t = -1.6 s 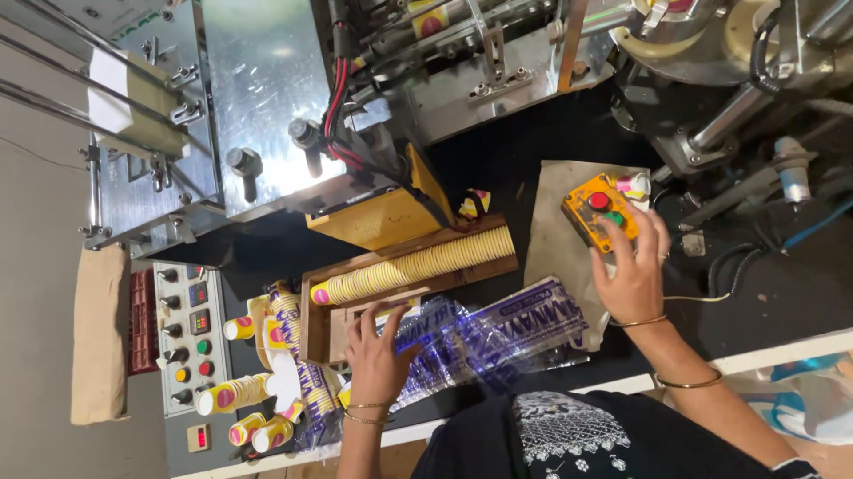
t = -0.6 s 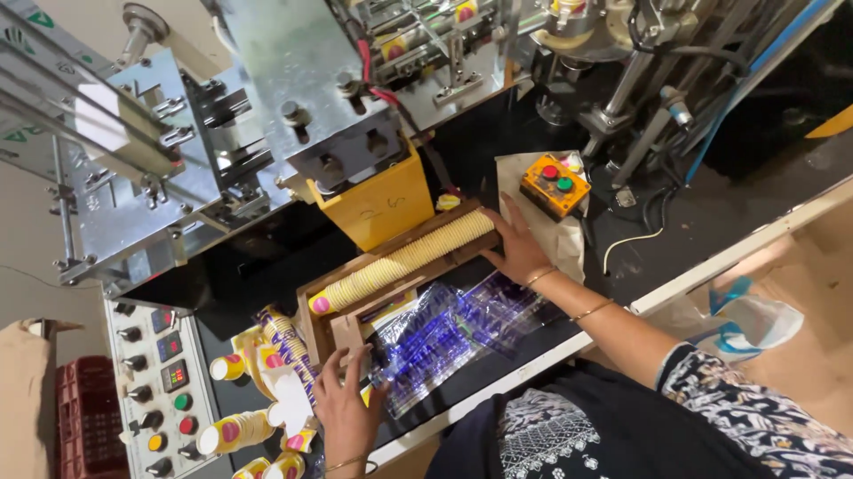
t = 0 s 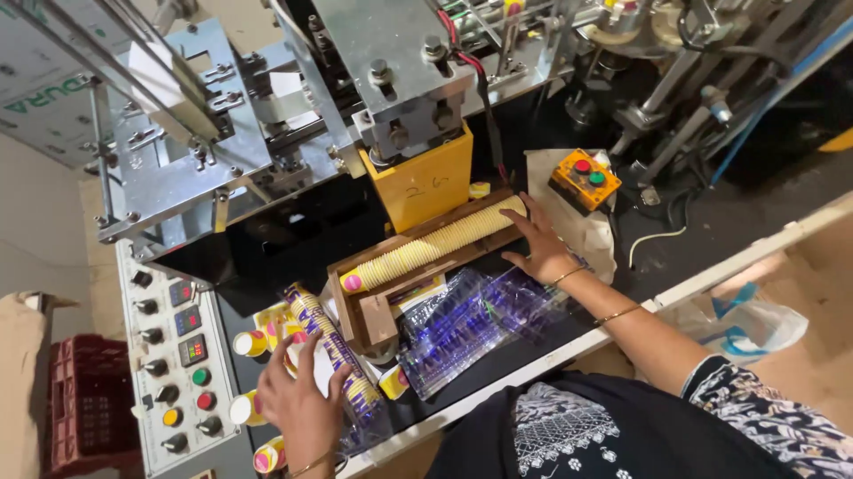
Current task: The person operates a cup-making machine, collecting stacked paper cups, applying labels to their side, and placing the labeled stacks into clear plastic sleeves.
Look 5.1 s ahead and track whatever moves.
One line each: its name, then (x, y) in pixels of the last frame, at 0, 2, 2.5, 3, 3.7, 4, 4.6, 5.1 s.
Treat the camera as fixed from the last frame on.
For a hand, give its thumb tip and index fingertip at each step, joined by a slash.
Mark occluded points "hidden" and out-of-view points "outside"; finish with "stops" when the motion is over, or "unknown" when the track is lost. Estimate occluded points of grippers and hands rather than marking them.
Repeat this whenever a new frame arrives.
stack of yellow paper cups: (621, 13) outside outside outside (561, 270) (543, 286) (493, 263) (463, 262)
left hand: (351, 370)/(320, 337) outside outside outside (512, 265)/(528, 293) (502, 282)/(509, 298) (511, 277)/(498, 242) (478, 261)/(471, 231)

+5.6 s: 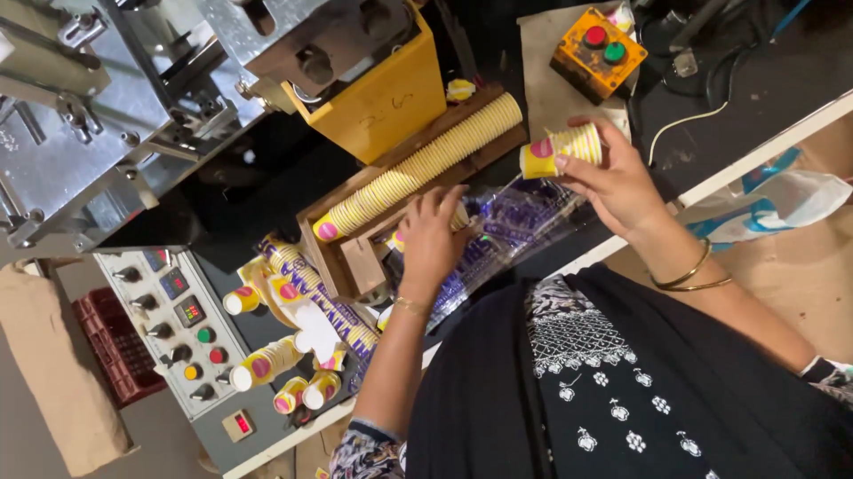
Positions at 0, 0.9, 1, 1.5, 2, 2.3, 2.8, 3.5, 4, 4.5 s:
stack of yellow paper cups: (426, 229) (404, 239) stops
short stack of yellow paper cups: (561, 150) (604, 186) (618, 186) (598, 210) (596, 226) (628, 172) (490, 159) (494, 160) (486, 189) (482, 191)
crumpled yellow paper cup: hidden (527, 209) (517, 213) (527, 235) (539, 247) (489, 228) hidden hidden hidden hidden
left hand: (465, 225)/(456, 190) (555, 237)/(534, 190) (539, 241)/(515, 186) (578, 285)/(548, 199) (589, 267)/(583, 209) (539, 245)/(516, 196) (502, 180)/(486, 137) (502, 178)/(476, 151) (499, 205)/(465, 179) (495, 205)/(458, 177)
right hand: (565, 162)/(569, 123) (586, 225)/(596, 147) (610, 227)/(615, 144) (590, 253)/(598, 165) (590, 257)/(584, 183) (634, 206)/(632, 136) (517, 143)/(523, 79) outside outside outside

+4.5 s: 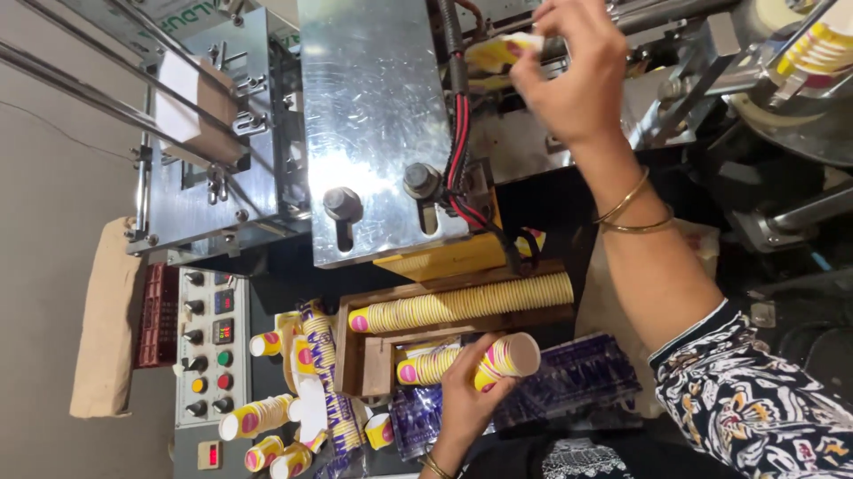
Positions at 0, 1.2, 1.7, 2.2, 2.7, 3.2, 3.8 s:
short stack of yellow paper cups: (508, 361) (512, 368) (497, 364) (340, 402) (386, 446) (448, 370) (489, 362)
crumpled yellow paper cup: hidden hidden hidden hidden (358, 455) outside hidden
bent white and yellow cup blank: (503, 51) (497, 153) (663, 122) (544, 334) (518, 359) stops
left hand: (514, 380)/(491, 338) (518, 386)/(501, 343) (498, 379)/(480, 338) (363, 413)/(334, 388) (381, 454)/(363, 425) outside/(204, 473) (259, 392)/(246, 376)
right hand: (520, 45)/(532, 38) (535, 155)/(533, 144) (681, 147)/(658, 186) (532, 348)/(541, 332) (423, 437)/(408, 398) (482, 363)/(481, 332) (519, 358)/(525, 326)

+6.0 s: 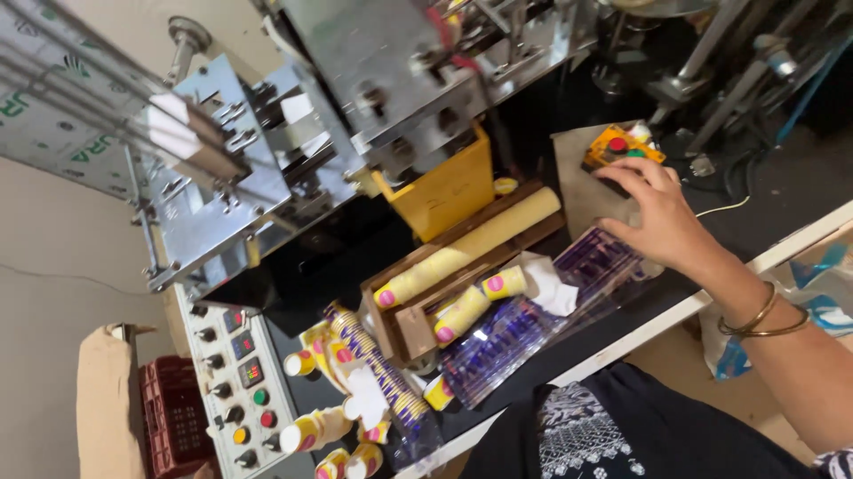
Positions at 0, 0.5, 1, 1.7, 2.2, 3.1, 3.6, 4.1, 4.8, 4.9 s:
yellow cup blank with pink logo: hidden (447, 29) (416, 65) (572, 103) (585, 246) (560, 271) (564, 261) (554, 264) (564, 261) (566, 264)
right hand: (602, 225)/(600, 174) (482, 59)/(482, 56) (451, 75)/(453, 69) (606, 97)/(605, 80) outside (438, 8)/(429, 3) outside outside outside outside

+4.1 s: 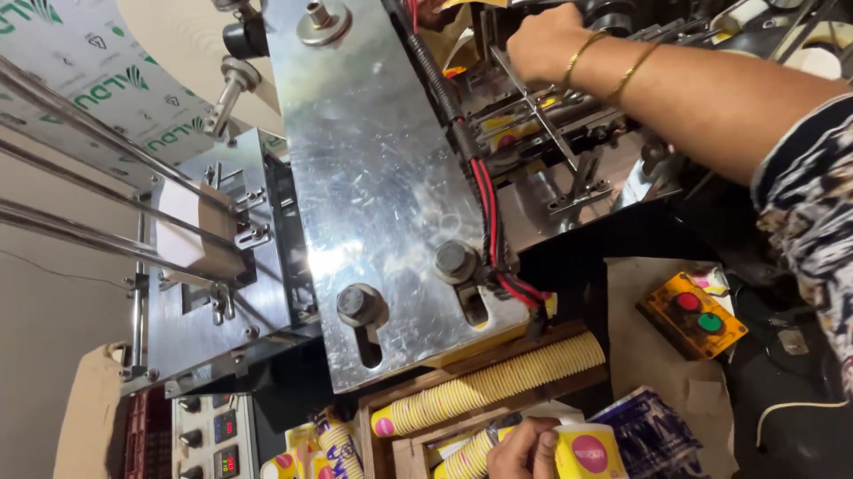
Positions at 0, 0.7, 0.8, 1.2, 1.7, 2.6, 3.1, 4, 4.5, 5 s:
yellow cup blank with pink logo: (589, 452) (602, 460) (604, 461) (594, 452) (600, 453) (595, 455) (587, 453) (590, 444) (593, 450) (628, 442)
left hand: (554, 428)/(552, 427) (563, 431)/(564, 429) (564, 431)/(564, 429) (558, 426)/(556, 425) (565, 427)/(562, 426) (557, 429)/(556, 429) (551, 429)/(550, 425) (553, 422)/(554, 422) (553, 427)/(553, 426) (587, 437)/(587, 422)
right hand: (533, 73)/(531, 63) (540, 70)/(537, 63) (514, 81)/(507, 72) (488, 89)/(495, 89) (517, 94)/(508, 93) (509, 88)/(513, 88) (494, 100)/(505, 98) (512, 88)/(513, 77) (493, 84)/(502, 85) unknown

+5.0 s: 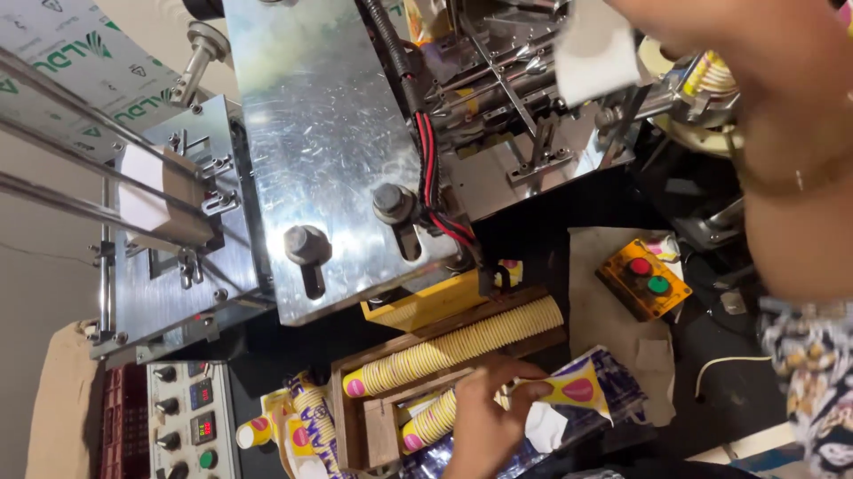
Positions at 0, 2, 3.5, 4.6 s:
yellow cup blank with pink logo: (573, 390) (567, 373) (590, 354) (473, 443)
left hand: (537, 387)/(537, 374) (538, 378)/(536, 368) (534, 371)/(516, 332) outside/(434, 464)

